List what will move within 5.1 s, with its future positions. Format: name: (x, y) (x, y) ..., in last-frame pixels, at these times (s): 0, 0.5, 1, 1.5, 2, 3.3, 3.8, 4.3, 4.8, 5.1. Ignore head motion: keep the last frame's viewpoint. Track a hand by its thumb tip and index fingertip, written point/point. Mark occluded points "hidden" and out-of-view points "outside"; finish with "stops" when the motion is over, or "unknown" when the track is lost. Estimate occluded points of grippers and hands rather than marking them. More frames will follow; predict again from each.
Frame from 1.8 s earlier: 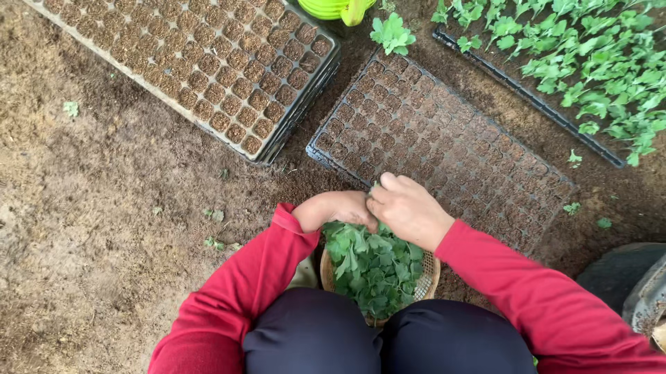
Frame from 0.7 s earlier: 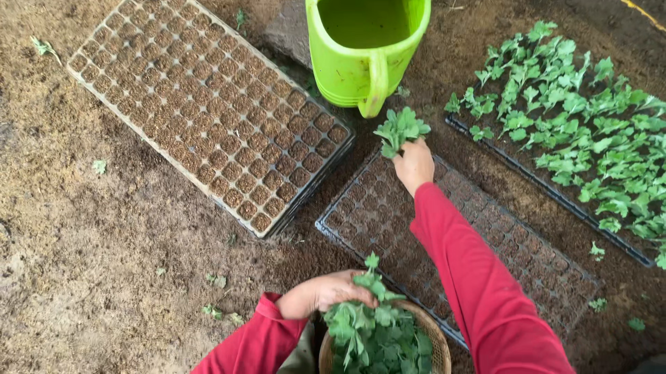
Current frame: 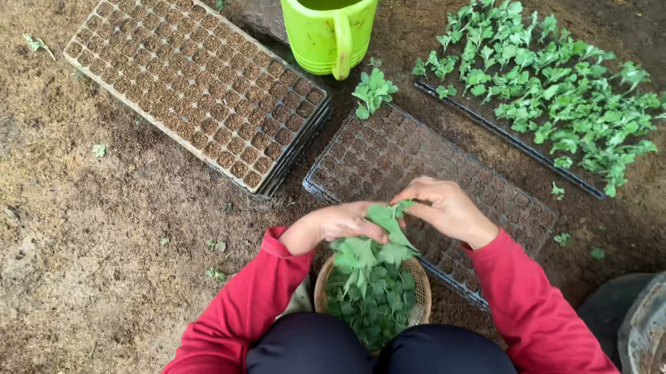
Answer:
bunch of leafy cuttings: (369, 244) (365, 232) (343, 222) (322, 220) (330, 213) (349, 254) (345, 265) (345, 266) (343, 271) (344, 275)
leafy cutting: hidden hidden hidden (369, 115) (350, 126) stops
leafy cutting: hidden hidden hidden hidden hidden hidden hidden hidden (393, 199) (327, 153)
left hand: (387, 242)/(403, 224) (384, 222)/(389, 204) (359, 212)/(359, 200) (333, 201)/(337, 196) (340, 207)/(343, 186) (360, 252)/(359, 244) (356, 253)/(358, 244) (359, 265)/(368, 250) (356, 273)/(363, 256) (359, 271)/(365, 257)
right hand: (406, 203)/(391, 202) (400, 215)/(396, 208) (401, 234)/(394, 230) (368, 139)/(375, 133) (360, 131)/(359, 115) (348, 233)/(356, 225) (373, 256)/(373, 244) (369, 235)/(368, 225) (410, 212)/(414, 209) (334, 159)/(333, 159)

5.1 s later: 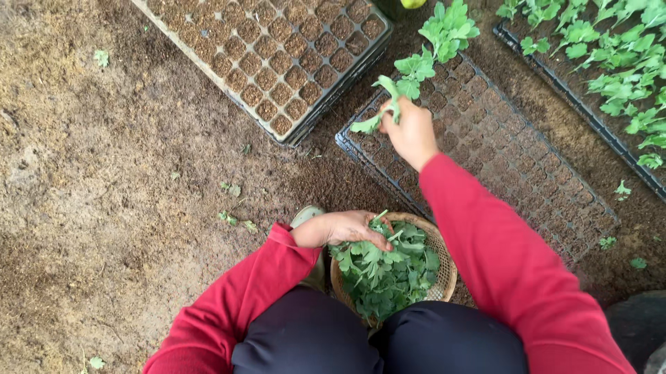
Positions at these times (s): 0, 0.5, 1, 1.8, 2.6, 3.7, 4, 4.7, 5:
bunch of leafy cuttings: (373, 251) (369, 236) (383, 226) (399, 208) (361, 203) (377, 225) (383, 231) (369, 232) (368, 217)
leafy cutting: (379, 107) (390, 90) (387, 95) (387, 95) (387, 95) hidden hidden hidden hidden
leafy cutting: hidden hidden hidden hidden hidden (396, 207) (406, 214) (375, 105) (358, 107)
left hand: (392, 252)/(397, 235) (386, 227)/(392, 216) (408, 223)/(414, 206) (419, 215)/(415, 209) (383, 192)/(378, 184) (398, 229)/(396, 210) (398, 232)/(395, 216) (388, 232)/(386, 224) (377, 211)/(379, 222)
right hand: (384, 116)/(383, 116) (402, 88)/(403, 91) (412, 212)/(409, 202) (426, 217)/(422, 205) (404, 192)/(398, 187) (426, 200)/(424, 197) (431, 208)/(429, 205) (381, 120)/(383, 116) (373, 120)/(372, 115)

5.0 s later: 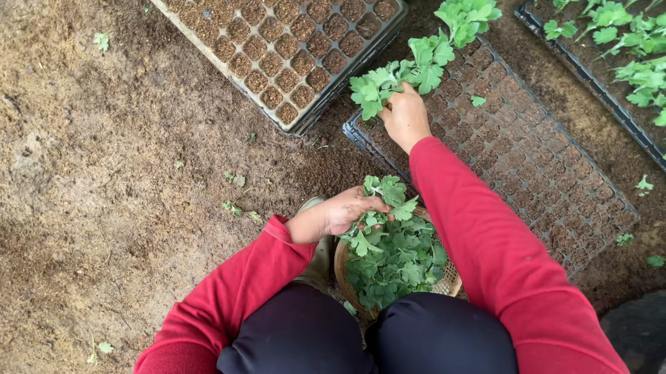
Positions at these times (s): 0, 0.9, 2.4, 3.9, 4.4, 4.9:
bunch of leafy cuttings: (380, 211) (414, 235) (425, 222) (424, 161) (458, 158) hidden
left hand: (390, 205)/(391, 216) (441, 232)/(443, 216) (455, 193)/(460, 178) (400, 115)/(416, 112) (441, 102)/(454, 96) outside
right hand: (386, 108)/(385, 102) (457, 212)/(456, 202) (439, 211)/(446, 204) (477, 34)/(476, 37) (458, 150)/(459, 148) (659, 351)/(655, 352)

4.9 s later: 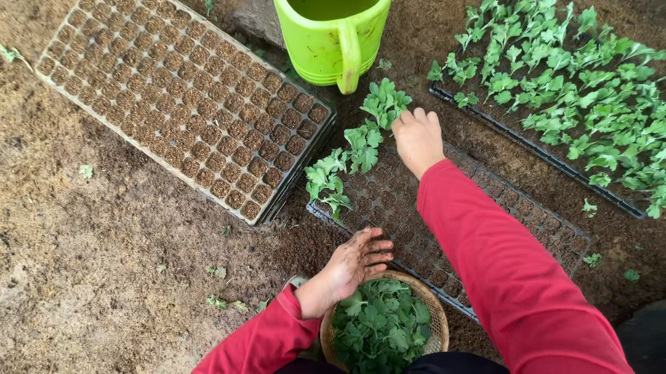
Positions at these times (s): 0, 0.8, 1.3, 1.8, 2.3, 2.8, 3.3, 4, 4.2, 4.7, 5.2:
green plastic basket of cuttings: hidden (554, 257) (554, 257) (466, 226) (424, 211) stops
bunch of leafy cuttings: hidden hidden hidden hidden (460, 201) (429, 203) (422, 184) (425, 201) (412, 199) (406, 197) (320, 189)
leafy cutting: hidden hidden hidden hidden hidden hidden (486, 187) (484, 179) (472, 173) (424, 166) (374, 158)
left hand: (369, 229)/(381, 231) (304, 171)/(314, 168) (458, 224)/(456, 224) (414, 214)/(406, 210) (487, 217)/(475, 171) (417, 202)/(412, 186) (417, 186)/(416, 163) (425, 209)/(410, 186) (410, 203)/(398, 180) (394, 187)/(397, 179) (325, 198)/(327, 177)
right hand: (399, 128)/(401, 131) (525, 191)/(518, 181) (456, 229)/(475, 203) (462, 221)/(470, 211) (464, 215)/(462, 199) (499, 193)/(494, 185) (477, 194)/(474, 186) (481, 194)/(476, 182) (471, 195)/(465, 187) (432, 202)/(427, 204) (374, 164)/(368, 160)

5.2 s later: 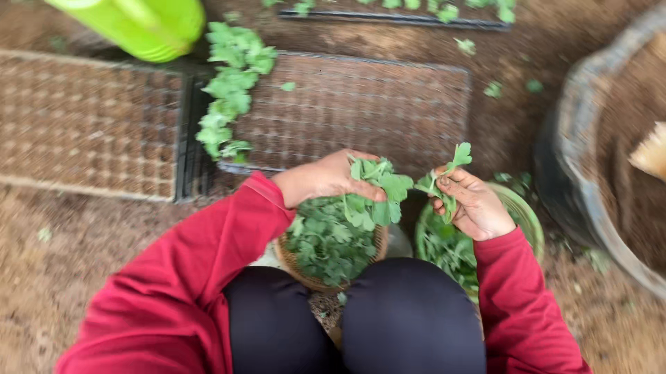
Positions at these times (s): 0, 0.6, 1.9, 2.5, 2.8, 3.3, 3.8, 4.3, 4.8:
bunch of leafy cuttings: (375, 193) (306, 211) (272, 190) (272, 199) (267, 205) (246, 197) (251, 193) (254, 191) (248, 194)
leafy cutting: (445, 177) (353, 132) hidden (247, 83) stops
left hand: (379, 208)/(385, 181) (303, 219)/(307, 200) (267, 187)/(276, 186) (276, 189)/(290, 167) (276, 196)/(294, 169) (227, 167)/(270, 163) (259, 189)/(259, 175) (257, 190)/(260, 178) (251, 185)/(259, 176)
right hand: (441, 181)/(436, 174) (355, 147)/(357, 152) (243, 97)/(236, 73) (267, 180)/(271, 176) (274, 178)/(274, 179) (301, 143)/(293, 153) (287, 181)/(294, 186) (277, 175)/(281, 178) (250, 106)/(249, 100)

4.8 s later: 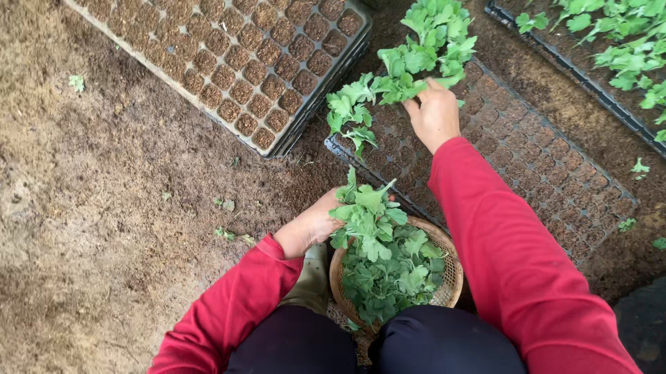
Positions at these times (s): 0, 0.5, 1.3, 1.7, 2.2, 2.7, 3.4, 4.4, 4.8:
bunch of leafy cuttings: (366, 215) (377, 223) (386, 229) (366, 214) (359, 224) (361, 220) (380, 214) (376, 219) (369, 226)
leafy cutting: hidden hidden (420, 202) (420, 155) (419, 101) (385, 99) (385, 114) stops
left hand: (380, 211)/(388, 201) (391, 207)/(399, 203) (410, 221)/(413, 212) (367, 202)/(371, 192) (375, 204)/(381, 204) (370, 202)/(383, 194) (390, 190)/(393, 195) (395, 207)/(389, 198) (390, 215)/(388, 204)
right hand: (407, 103)/(411, 97) (399, 207)/(391, 194) (428, 213)/(422, 210) (430, 237)/(421, 232) (400, 122)/(413, 124) (388, 121)/(400, 115) (377, 255)/(370, 242) (424, 257)/(419, 245) (416, 257)/(417, 262)

